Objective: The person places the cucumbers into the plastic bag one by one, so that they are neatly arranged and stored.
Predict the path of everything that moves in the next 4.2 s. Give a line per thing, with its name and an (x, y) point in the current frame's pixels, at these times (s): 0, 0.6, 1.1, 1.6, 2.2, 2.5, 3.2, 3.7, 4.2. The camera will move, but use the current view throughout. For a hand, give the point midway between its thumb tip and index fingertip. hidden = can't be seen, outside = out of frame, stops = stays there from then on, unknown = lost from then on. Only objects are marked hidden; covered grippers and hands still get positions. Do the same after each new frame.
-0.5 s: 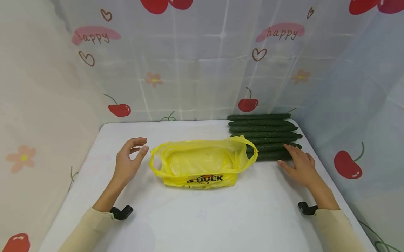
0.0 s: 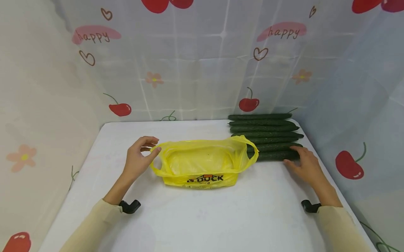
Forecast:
slender green cucumber: (271, 156) (272, 158) (271, 159) (277, 159) (283, 148) (283, 145) (279, 138) (267, 137) (251, 141)
right hand: (289, 154) (285, 158) (286, 159) (291, 160) (300, 154) (301, 150) (296, 144) (284, 141) (272, 142)

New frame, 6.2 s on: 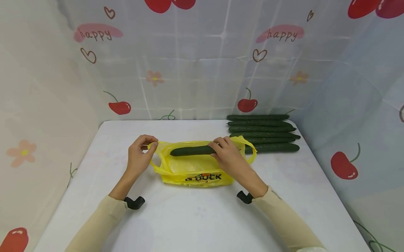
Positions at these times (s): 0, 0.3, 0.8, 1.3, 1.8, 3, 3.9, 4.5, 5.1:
right hand: (211, 150) (208, 152) (210, 152) (212, 149) (218, 153) (266, 140) (285, 148) (283, 149) (287, 151)

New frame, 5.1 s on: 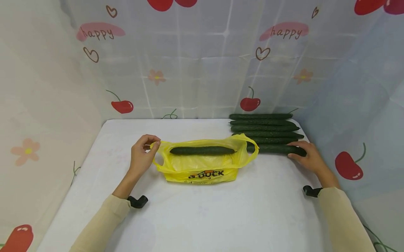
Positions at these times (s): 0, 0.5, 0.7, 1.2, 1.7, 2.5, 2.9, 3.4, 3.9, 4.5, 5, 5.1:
long green cucumber: (273, 149) (280, 148) (281, 145) (279, 136) (271, 133) (251, 135) (239, 138) (226, 143) (213, 147) (205, 152) stops
right hand: (290, 150) (299, 151) (302, 150) (301, 144) (293, 140) (276, 139) (263, 140) (250, 144) (238, 146) (223, 152) stops

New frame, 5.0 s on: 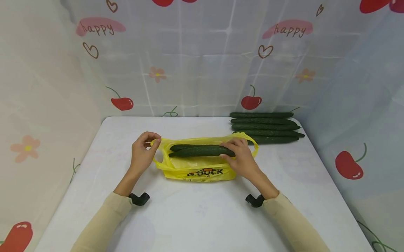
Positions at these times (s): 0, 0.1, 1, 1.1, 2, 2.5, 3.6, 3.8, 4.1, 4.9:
right hand: (221, 151) (222, 151) (222, 153) (222, 154) (221, 155) (225, 153) (225, 156) (223, 157) (224, 155) (251, 133)

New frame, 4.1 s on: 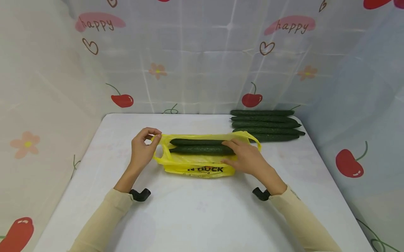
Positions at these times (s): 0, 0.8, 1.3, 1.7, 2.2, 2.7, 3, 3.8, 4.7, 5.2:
right hand: (224, 152) (251, 131) (270, 127) (280, 134) (281, 138) (279, 140) (279, 141) (278, 142) (281, 138) (285, 134)

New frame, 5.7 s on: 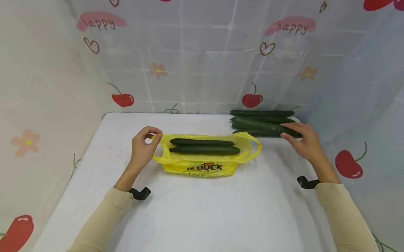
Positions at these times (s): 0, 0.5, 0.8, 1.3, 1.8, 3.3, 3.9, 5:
thick green cucumber: (266, 127) (258, 127) (251, 128) (236, 132) (226, 135) (200, 152) (199, 156) (200, 157)
right hand: (283, 131) (277, 130) (270, 131) (257, 134) (247, 136) (215, 149) (215, 156) (216, 158)

